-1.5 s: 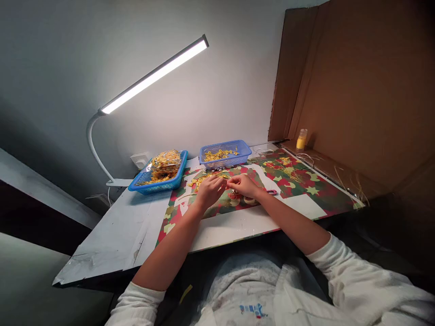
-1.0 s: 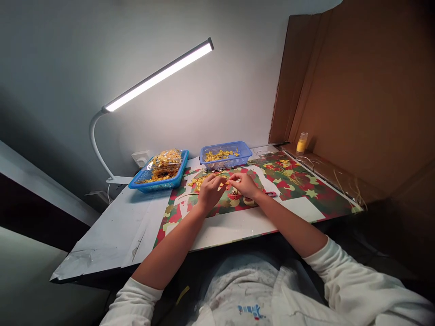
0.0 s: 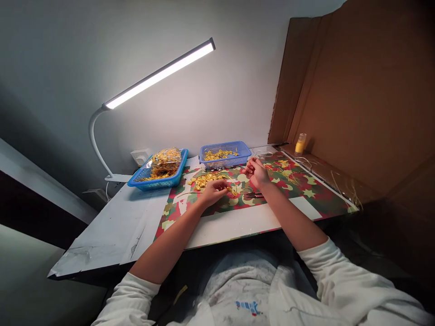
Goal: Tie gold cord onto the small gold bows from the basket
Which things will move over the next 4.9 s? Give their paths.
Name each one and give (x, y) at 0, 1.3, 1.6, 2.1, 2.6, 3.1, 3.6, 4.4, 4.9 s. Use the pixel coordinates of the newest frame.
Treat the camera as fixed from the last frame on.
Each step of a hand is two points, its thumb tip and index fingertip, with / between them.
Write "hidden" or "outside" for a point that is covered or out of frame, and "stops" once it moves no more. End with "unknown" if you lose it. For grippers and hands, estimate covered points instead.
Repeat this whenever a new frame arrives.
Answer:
small gold bow with bell: (232, 190) (233, 188) (235, 190) (236, 193) (233, 189) (223, 183) (220, 181) (232, 187) (227, 182)
needle with gold cord: (249, 162) (245, 164) (246, 163) (250, 160) (252, 160) (263, 156) (265, 156) (242, 129) (226, 125)
left hand: (229, 190)/(230, 190) (230, 187)/(230, 184) (234, 190)/(234, 190) (236, 192)/(234, 194) (232, 186)/(231, 187) (225, 184)/(224, 183) (217, 179)/(208, 185) (229, 191)/(229, 189) (227, 180)/(227, 180)
right hand: (247, 158)/(252, 162) (242, 161)/(248, 166) (244, 160)/(249, 165) (247, 156)/(252, 162) (253, 153)/(258, 160) (267, 147)/(270, 153) (268, 149)/(271, 155) (238, 130)/(244, 133) (221, 128)/(229, 131)

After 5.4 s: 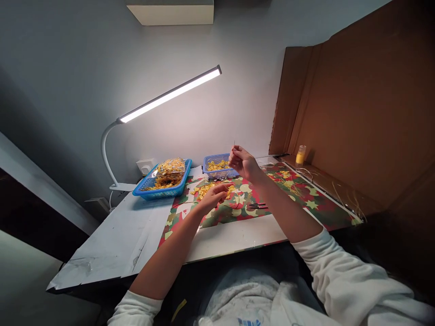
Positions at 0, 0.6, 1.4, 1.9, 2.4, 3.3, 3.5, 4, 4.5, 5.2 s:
needle with gold cord: (234, 146) (240, 161) (248, 168) (251, 166) (251, 170) (237, 177) (231, 180) (226, 182) (225, 183) (233, 153)
left hand: (229, 194)/(232, 191) (225, 194)/(224, 180) (220, 190)/(220, 190) (229, 192)/(226, 190) (230, 196)/(227, 195) (229, 191)/(226, 193) (227, 190)/(225, 191) (226, 186)/(221, 189) (220, 185)/(217, 188) (232, 194)/(232, 187)
right hand: (230, 149)/(235, 151) (239, 159)/(244, 163) (247, 165)/(252, 170) (250, 165)/(254, 169) (250, 168)/(254, 171) (235, 177)/(238, 178) (232, 179)/(235, 180) (229, 181)/(232, 183) (226, 183)/(231, 185) (230, 155)/(237, 159)

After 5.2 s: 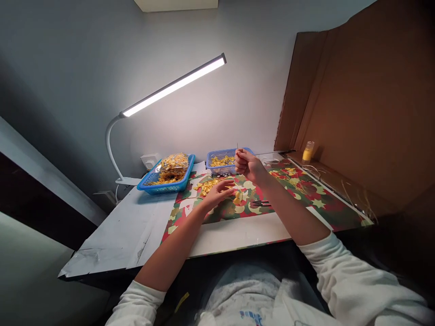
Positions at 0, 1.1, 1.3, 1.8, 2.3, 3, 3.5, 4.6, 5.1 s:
small gold bow with bell: (235, 189) (240, 196) (236, 197) (230, 191) (230, 190) (231, 193) (234, 192) stops
needle with gold cord: (237, 149) (244, 151) (243, 148) (264, 117) (380, 47) (422, 40) (315, 114) (239, 189) (237, 190)
left hand: (235, 190)/(236, 183) (239, 198)/(240, 196) (238, 196)/(237, 196) (232, 191)/(232, 192) (232, 191)/(231, 192) (234, 196)/(232, 195) (234, 197)/(236, 190) (234, 200)/(238, 189) (236, 196)/(236, 194)
right hand: (234, 151)/(241, 155) (241, 153)/(246, 156) (241, 152)/(246, 154) (259, 114)/(262, 123) (373, 57)/(376, 64) (416, 49)/(423, 55) (309, 114)/(313, 122) (239, 192)/(241, 194) (236, 192)/(238, 195)

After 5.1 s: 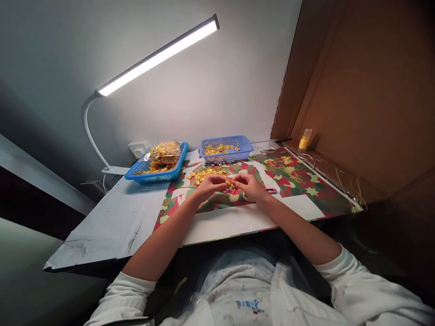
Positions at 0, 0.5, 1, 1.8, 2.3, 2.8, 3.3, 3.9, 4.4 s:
small gold bow with bell: (230, 183) (222, 180) (231, 183) (235, 181) (231, 178) (218, 169) stops
needle with gold cord: (231, 179) (237, 178) (233, 180) (236, 179) (235, 176) (247, 181) (251, 195) (255, 195) (264, 190)
left hand: (229, 185)/(230, 183) (224, 175)/(219, 177) (233, 182)/(232, 180) (231, 182)/(227, 177) (230, 177)/(226, 181) (216, 166)/(215, 170) stops
right hand: (230, 181)/(231, 184) (241, 175)/(242, 181) (232, 183)/(241, 182) (232, 182)/(243, 181) (235, 177)/(243, 177) (247, 183)/(254, 187) (252, 197)/(254, 199) (257, 196)/(256, 200) (269, 194)/(265, 194)

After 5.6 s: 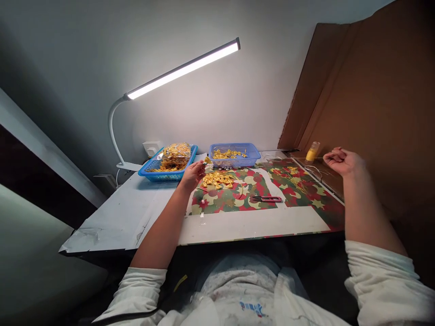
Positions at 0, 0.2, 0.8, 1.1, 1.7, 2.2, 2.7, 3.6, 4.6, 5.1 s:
small gold bow with bell: (207, 161) (208, 176) (215, 173) (224, 172) (230, 174) (230, 173) (231, 174) (231, 174) (228, 217) (236, 223)
needle with gold cord: hidden hidden hidden (236, 169) (228, 176) (229, 176) (234, 174) (235, 174) (292, 92) (262, 111)
left hand: (206, 162)/(203, 166) (206, 178)/(202, 180) (214, 171)/(209, 174) (223, 170)/(218, 175) (228, 173)/(224, 177) (229, 175)/(227, 177) (229, 175)/(224, 178) (229, 177)/(225, 178) (226, 226)/(228, 230) (230, 227)/(237, 224)

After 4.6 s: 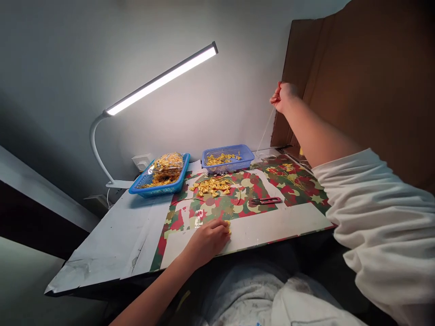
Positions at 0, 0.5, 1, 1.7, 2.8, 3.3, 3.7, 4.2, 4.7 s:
small gold bow with bell: (228, 227) (237, 232) stops
needle with gold cord: (277, 91) (250, 111) (229, 151) hidden hidden hidden hidden hidden hidden
left hand: (227, 236)/(230, 240) (231, 237)/(238, 232) (239, 236)/(244, 228) (192, 191)/(197, 192) unknown
right hand: (283, 88)/(278, 87) (247, 111)/(247, 113) (229, 154)/(230, 153) (232, 189)/(229, 182) (229, 186)/(229, 189) (230, 184)/(232, 186) (231, 183)/(235, 186) stops

